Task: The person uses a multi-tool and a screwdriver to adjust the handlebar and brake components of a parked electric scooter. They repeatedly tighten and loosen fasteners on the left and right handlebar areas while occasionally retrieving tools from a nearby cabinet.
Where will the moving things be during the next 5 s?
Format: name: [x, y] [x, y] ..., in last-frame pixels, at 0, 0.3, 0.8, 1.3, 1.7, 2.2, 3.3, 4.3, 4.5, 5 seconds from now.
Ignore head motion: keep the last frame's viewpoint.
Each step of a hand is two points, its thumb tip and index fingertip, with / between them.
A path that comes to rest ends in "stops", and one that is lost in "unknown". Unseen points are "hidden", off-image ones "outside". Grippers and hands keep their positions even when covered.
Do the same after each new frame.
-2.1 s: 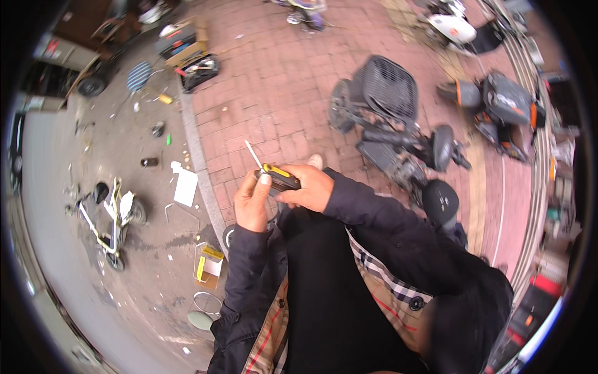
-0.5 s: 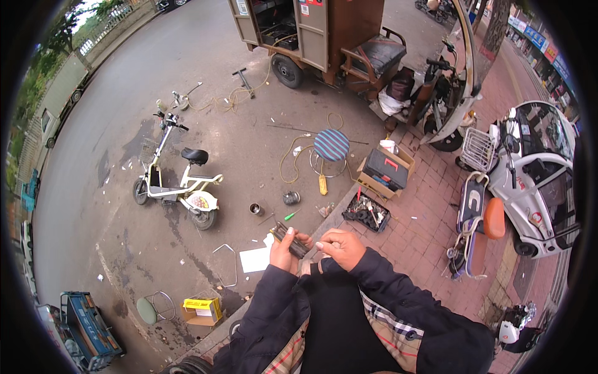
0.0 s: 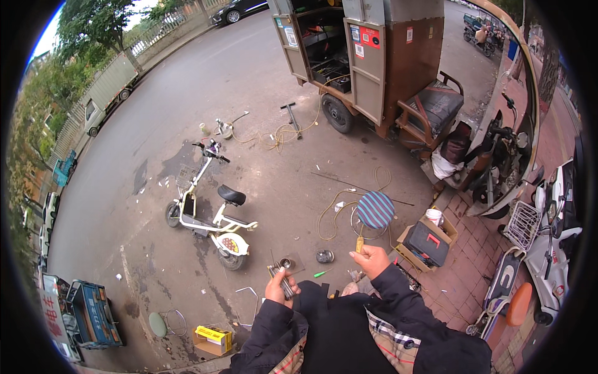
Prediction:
black and yellow folding hex key set: [283, 283] [286, 230] [291, 135] [266, 104] [268, 92] [271, 90] [283, 90] [288, 88] stops
small yellow-handled tool: hidden hidden hidden [321, 70] [321, 70] [321, 70] [333, 71] stops
left hand: [280, 269]/[288, 273] [278, 219]/[293, 220] [273, 139]/[278, 138] [263, 100]/[267, 103] [265, 87]/[272, 90] [269, 88]/[272, 90] [284, 90]/[285, 91] [290, 88]/[291, 90] [292, 87]/[293, 90] [292, 82]/[293, 86]
right hand: [352, 255]/[366, 263] [331, 216]/[337, 213] [283, 139]/[287, 139] [278, 98]/[277, 99] [299, 81]/[302, 84] [322, 85]/[324, 84] [338, 76]/[337, 76] [324, 84]/[325, 84] [324, 82]/[325, 82] [318, 80]/[319, 81]

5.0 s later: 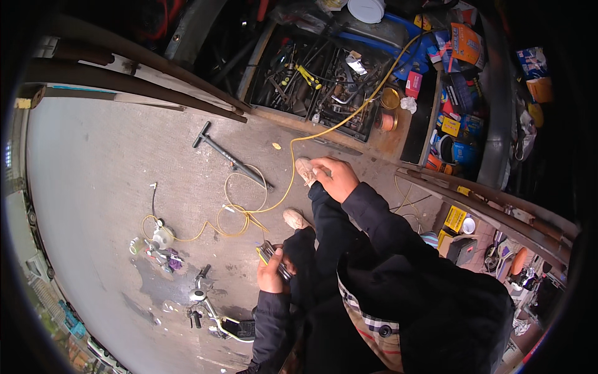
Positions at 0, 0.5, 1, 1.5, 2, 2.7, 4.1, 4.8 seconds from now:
black and yellow folding hex key set: [275, 261] [296, 241] [347, 222] [334, 176] [305, 208] [398, 342] [350, 373] [275, 359]
dark metal pliers: hidden hidden hidden hidden [408, 234] [411, 343] outside [264, 362]
left hand: [277, 250]/[280, 246] [289, 229]/[305, 222] [356, 216]/[356, 222] [352, 162]/[348, 161] [321, 181]/[318, 194] [406, 345]/[407, 336] outside/[338, 368] [269, 367]/[262, 352]
right hand: [316, 170]/[314, 163] [304, 244]/[298, 214] [358, 183]/[349, 174] [470, 150]/[446, 130] [410, 237]/[383, 242] [391, 353]/[396, 347] [341, 373]/[334, 368] [288, 370]/[272, 349]

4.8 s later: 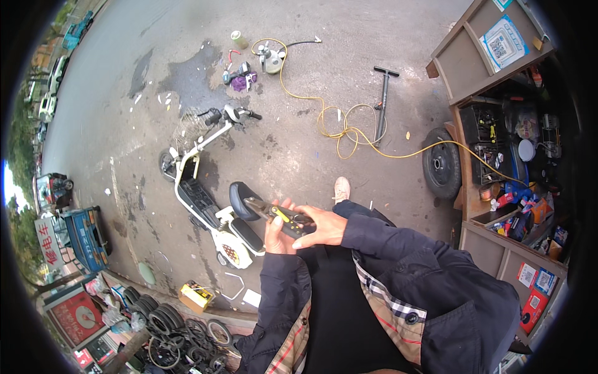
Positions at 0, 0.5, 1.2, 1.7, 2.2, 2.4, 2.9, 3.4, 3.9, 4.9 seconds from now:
black and yellow folding hex key set: [288, 221] [309, 159] [371, 168] [393, 188] [401, 185] [403, 186] [405, 191] [399, 185] [294, 249] [284, 347]
dark metal pliers: [271, 211] [312, 139] [375, 151] [390, 173] [393, 173] [395, 176] [395, 178] [389, 172] [277, 247] [263, 345]
green and yellow handled screwdriver: hidden hidden hidden hidden hidden hidden hidden [448, 143] [300, 222] [254, 340]
left hand: [278, 219]/[277, 202] [307, 148]/[317, 152] [375, 146]/[380, 159] [393, 170]/[395, 183] [404, 174]/[401, 183] [405, 175]/[403, 185] [405, 178]/[403, 186] [400, 175]/[400, 180] [291, 244]/[294, 237] [273, 351]/[275, 340]
right hand: [297, 246]/[297, 209] [305, 174]/[328, 160] [467, 128]/[471, 128] [473, 125]/[472, 127] [475, 125]/[475, 127] [477, 128]/[478, 130] [480, 127]/[482, 128] [457, 150]/[453, 147] [303, 249]/[302, 233] [272, 349]/[268, 339]

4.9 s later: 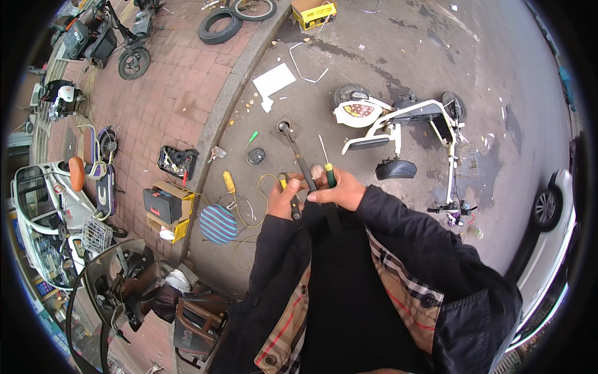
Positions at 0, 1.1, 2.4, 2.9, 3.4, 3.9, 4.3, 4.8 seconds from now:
black and yellow folding hex key set: [290, 195] [182, 46] [84, 16] [99, 13] [99, 27] [92, 18] stops
dark metal pliers: [299, 157] [173, 45] [82, 13] [99, 12] [96, 27] [94, 15] stops
green and yellow handled screwdriver: [329, 168] [185, 31] outside outside [101, 5] outside [112, 1] [112, 1]
black oval scooter headlight unit: hidden [100, 3] [100, 3] [103, 2] [99, 12] stops
left hand: [292, 180]/[298, 177] [180, 41]/[184, 43] [88, 13]/[86, 15] [103, 8]/[98, 14] [100, 22]/[102, 25] [99, 11]/[95, 18] stops
right hand: [310, 198]/[319, 187] [180, 42]/[188, 37] outside [107, 0]/outside [99, 7]/[104, 5] outside outside outside

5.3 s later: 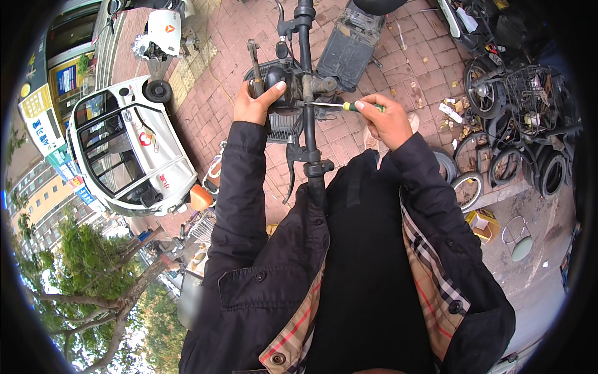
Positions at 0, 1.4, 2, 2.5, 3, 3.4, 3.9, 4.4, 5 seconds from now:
black and yellow folding hex key set: [255, 87] [267, 81] [267, 81] [265, 88] stops
green and yellow handled screwdriver: [348, 107] [355, 101] [355, 97] [353, 102] [352, 107] [351, 102] [351, 103] [351, 104] [352, 98]
right hand: [359, 103]/[357, 109] [357, 103]/[356, 107] [354, 103]/[354, 93] [353, 107]/[353, 99] [348, 109]/[351, 110] [351, 106]/[353, 102] [349, 108]/[352, 102] [352, 100]/[354, 94] [364, 96]/[364, 93]

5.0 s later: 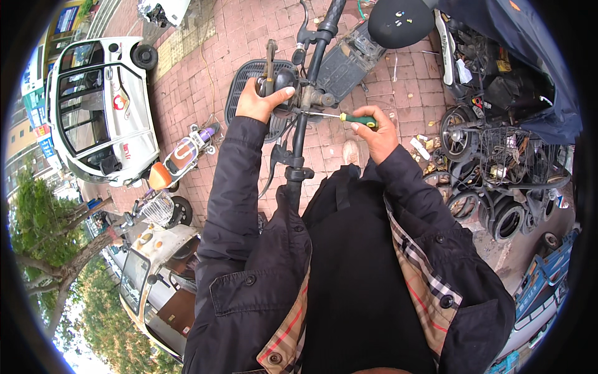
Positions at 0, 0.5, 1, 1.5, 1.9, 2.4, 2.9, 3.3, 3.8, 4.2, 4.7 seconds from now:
black and yellow folding hex key set: [264, 86] [264, 86] [263, 86] [263, 86] [262, 90] [260, 90] [269, 78] [269, 82] [253, 119] [271, 183] [249, 106]
dark metal pliers: [270, 65] [269, 65] [269, 65] [268, 65] [266, 68] [265, 69] [272, 59] [267, 62] [243, 96] [237, 174] [229, 90]
green and yellow handled screwdriver: [344, 117] [343, 120] [344, 119] [345, 120] [344, 121] [345, 121] [353, 110] [358, 106] [367, 99] [351, 91] [347, 92]
left hand: [291, 90]/[271, 88] [291, 91]/[270, 88] [290, 91]/[270, 88] [289, 91]/[270, 88] [289, 93]/[270, 90] [289, 93]/[269, 89] [297, 84]/[272, 82] [298, 83]/[268, 84] [273, 109]/[250, 110] [249, 173]/[252, 158] [263, 102]/[252, 93]
right hand: [356, 119]/[356, 116] [358, 119]/[356, 120] [361, 113]/[357, 110] [358, 120]/[356, 114] [357, 128]/[354, 120] [357, 123]/[354, 119] [366, 110]/[364, 106] [370, 107]/[370, 102] [377, 100]/[377, 100] [363, 88]/[362, 92] [360, 87]/[359, 94]

